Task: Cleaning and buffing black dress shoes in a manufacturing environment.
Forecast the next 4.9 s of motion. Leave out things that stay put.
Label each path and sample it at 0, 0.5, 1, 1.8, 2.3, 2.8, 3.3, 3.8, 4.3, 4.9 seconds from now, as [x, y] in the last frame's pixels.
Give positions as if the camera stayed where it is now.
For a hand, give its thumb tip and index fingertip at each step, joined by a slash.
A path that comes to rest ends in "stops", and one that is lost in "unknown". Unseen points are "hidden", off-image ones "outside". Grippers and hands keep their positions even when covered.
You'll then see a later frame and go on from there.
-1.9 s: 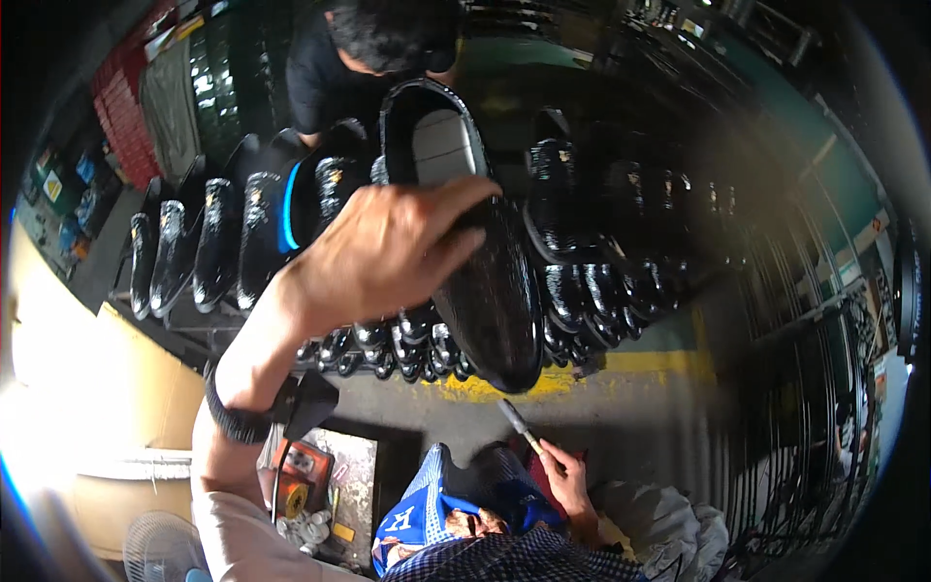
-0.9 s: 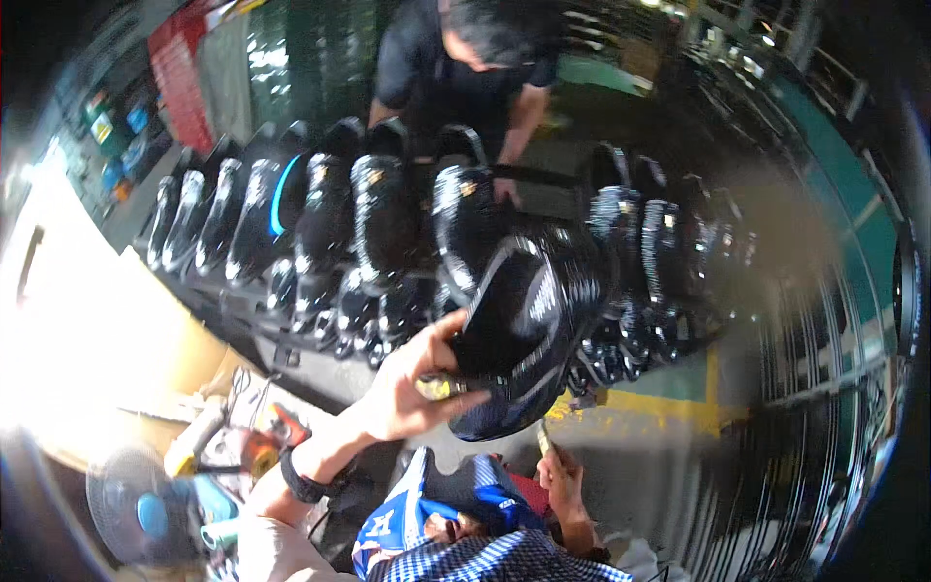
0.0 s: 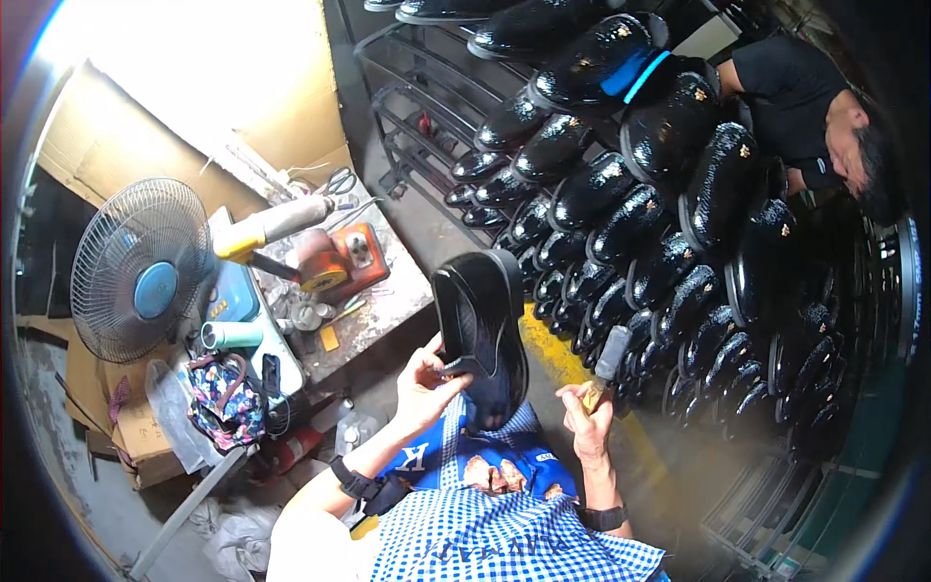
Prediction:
small mallet with gray head and wooden handle: [605, 370] [529, 397] [769, 473] [788, 412] [779, 454] [637, 363] [526, 351] [483, 390] [509, 392] [643, 365]
glossy black loafer: [483, 335] [513, 288] [804, 358] [792, 290] stops
glossy black loafer: [809, 340] [809, 340] [809, 340] [809, 340] [813, 354] [494, 379] [448, 363] [449, 366] [457, 353] [453, 353]
left hand: [466, 380]/[440, 371] [481, 328]/[466, 318] [455, 314]/[467, 312] [491, 355]/[498, 353] [475, 352]/[485, 347] [452, 371]/[454, 369] [410, 353]/[445, 360] [423, 364]/[457, 377] [419, 349]/[462, 365] [473, 386]/[481, 389]
right hand: [567, 398]/[575, 391] [517, 400]/[576, 355] [753, 428]/[772, 427] [778, 390]/[780, 387] [766, 435]/[754, 418] [575, 408]/[575, 367] [554, 385]/[550, 357] [528, 418]/[514, 399] [543, 419]/[536, 402] [614, 405]/[620, 387]

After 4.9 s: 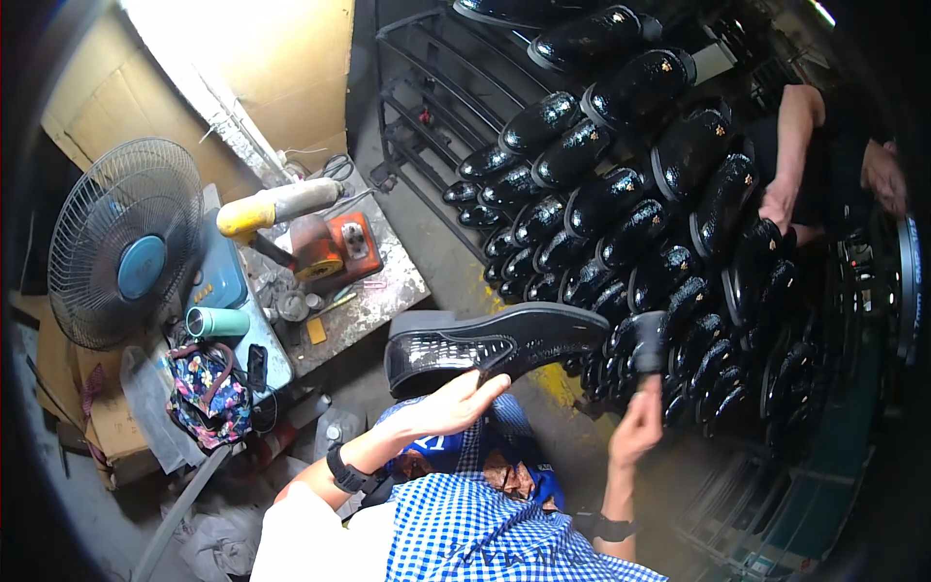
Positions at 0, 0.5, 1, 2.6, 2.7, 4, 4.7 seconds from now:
small mallet with gray head and wooden handle: [650, 361] [620, 370] [668, 389] [388, 192] [388, 191] [782, 369] [769, 451]
glossy black loafer: [492, 346] [495, 354] [510, 356] [361, 198] [361, 197] [782, 334] [781, 337]
left hand: [500, 380]/[501, 383] [515, 406]/[521, 391] [518, 390]/[502, 387] [356, 385]/[363, 381] [355, 384]/[363, 380] [420, 331]/[422, 332] [428, 305]/[429, 306]
right hand: [623, 398]/[630, 381] [611, 415]/[620, 392] [631, 390]/[628, 381] [390, 215]/[408, 205] [389, 215]/[408, 205] [764, 375]/[752, 377] [766, 435]/[764, 416]

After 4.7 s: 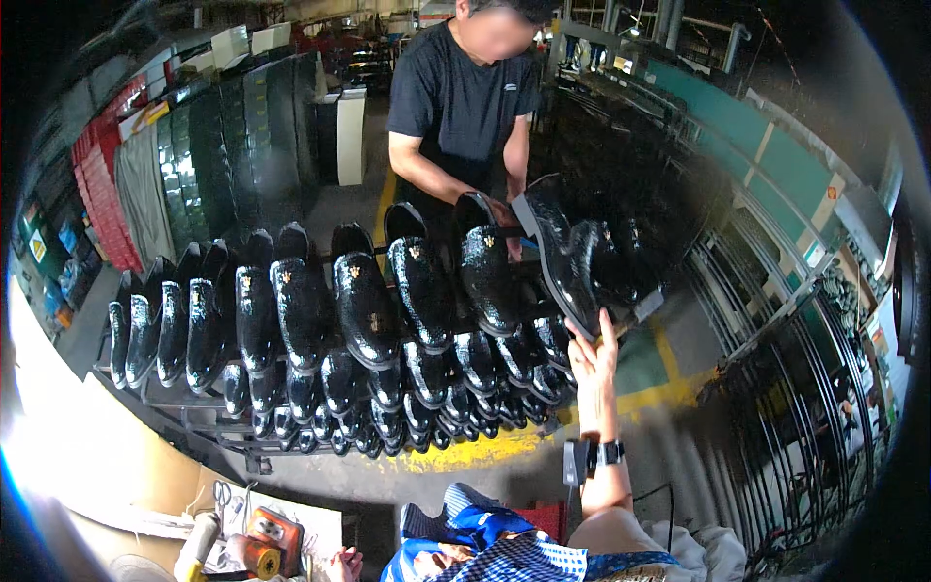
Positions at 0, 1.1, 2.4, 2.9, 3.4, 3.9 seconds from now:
small mallet with gray head and wooden handle: [634, 314] [454, 440] [429, 526] [431, 545] stops
glossy black loafer: [560, 255] [371, 514] [338, 512] [333, 513] [336, 516] [341, 514]
left hand: [327, 531]/[332, 529] [300, 531]/[306, 504] [330, 526]/[320, 516] [308, 519]/[319, 523] [306, 515]/[320, 518] [313, 516]/[320, 518]
right hand: [611, 314]/[586, 313] [466, 485]/[440, 447] [404, 530]/[399, 493] [402, 541]/[403, 505] [401, 546]/[398, 511] [405, 546]/[411, 508]

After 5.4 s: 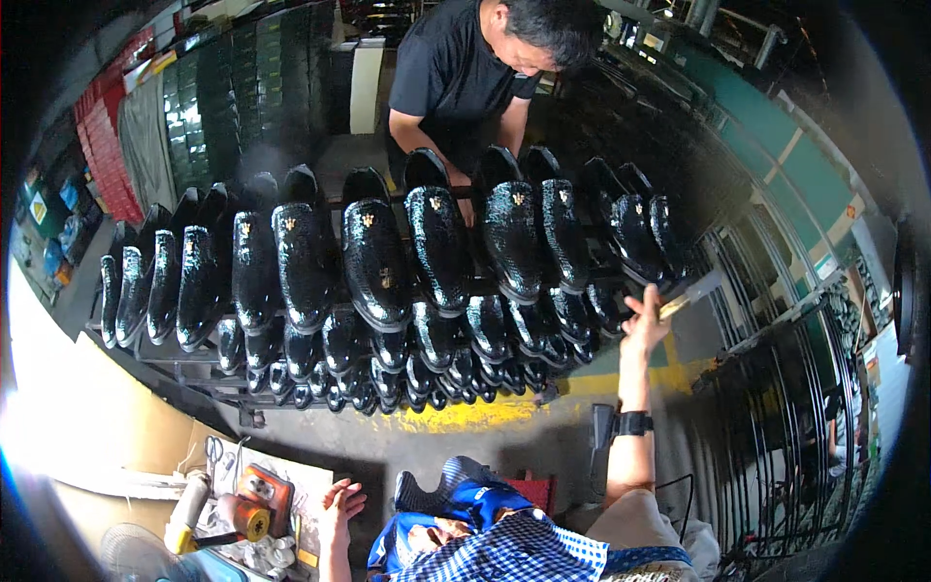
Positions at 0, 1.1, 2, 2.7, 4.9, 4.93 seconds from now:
small mallet with gray head and wooden handle: [685, 298] [644, 332] [420, 416] [416, 472] [397, 551] [397, 551]
glossy black loafer: [631, 233] [504, 307] [359, 489] [325, 452] [316, 478] [317, 477]
left hand: [343, 489]/[347, 482] [305, 477]/[319, 464] [275, 499]/[283, 474] [339, 475]/[341, 466] [314, 468]/[324, 460] [312, 466]/[325, 460]
right hand: [647, 282]/[648, 288] [606, 377]/[589, 361] [413, 469]/[394, 428] [387, 473]/[393, 438] [382, 510]/[380, 480] [383, 509]/[380, 480]

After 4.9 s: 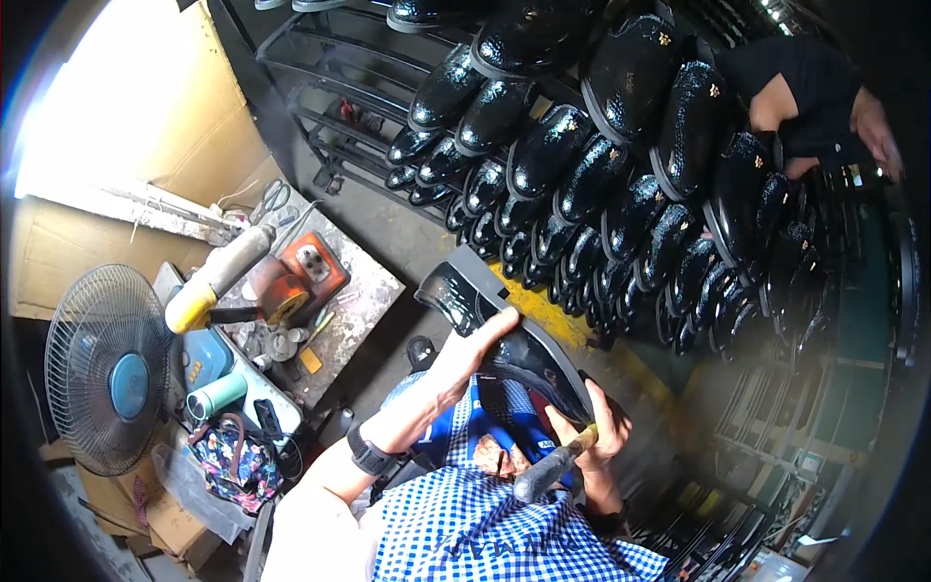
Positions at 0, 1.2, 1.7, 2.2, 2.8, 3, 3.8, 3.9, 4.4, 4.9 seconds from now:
small mallet with gray head and wooden handle: [554, 466] [745, 471] [807, 363] [788, 361] [753, 358] [687, 325] [585, 310] [587, 312] [615, 324] [542, 292]
glossy black loafer: [506, 335] [796, 395] [801, 314] [801, 314] hidden hidden hidden hidden hidden hidden
glossy black loafer: [833, 344] [833, 344] [833, 344] [823, 349] [729, 290] [571, 325] [431, 373] [436, 374] [480, 358] [434, 280]
left hand: [512, 320]/[517, 315] [394, 302]/[408, 308] [444, 311]/[449, 316] [427, 329]/[438, 333] [431, 328]/[448, 331] [411, 323]/[432, 319] [360, 342]/[378, 320] [370, 341]/[388, 317] [411, 315]/[437, 298] [380, 344]/[391, 335]
right hand: [556, 409]/[592, 383] [743, 454]/[736, 444] [799, 354]/[787, 355] [806, 379]/[802, 370] [737, 386]/[722, 389] [643, 355]/[643, 368] [552, 375]/[548, 317] [549, 375]/[550, 319] [585, 369]/[568, 347] [512, 312]/[508, 308]

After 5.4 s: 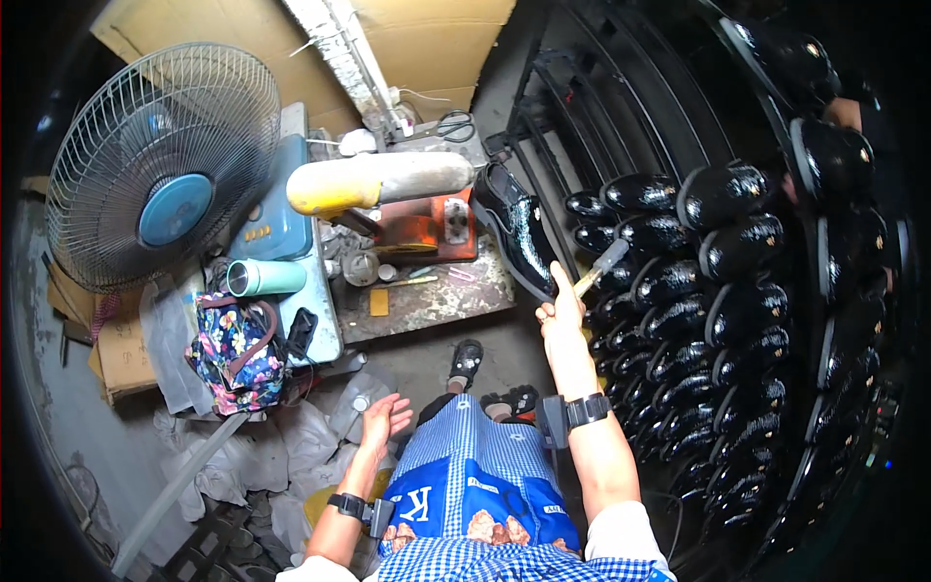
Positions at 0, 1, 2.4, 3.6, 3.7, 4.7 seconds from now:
small mallet with gray head and wooden handle: [598, 271] [664, 376] [678, 519] [668, 381] [663, 378] [561, 198]
glossy black loafer: [521, 233] [570, 317] hidden hidden hidden hidden
glossy black loafer: [724, 194] [724, 194] [724, 194] [575, 323] [572, 325] [515, 211]
left hand: [388, 401]/[397, 395] [380, 375]/[388, 372] [673, 239]/[661, 211] [561, 339]/[538, 351] [559, 344]/[537, 354] [453, 368]/[464, 363]
right hand: [553, 264]/[559, 283] [618, 380]/[616, 367] [665, 508]/[652, 511] [624, 403]/[617, 387] [618, 402]/[613, 385] [524, 245]/[542, 229]

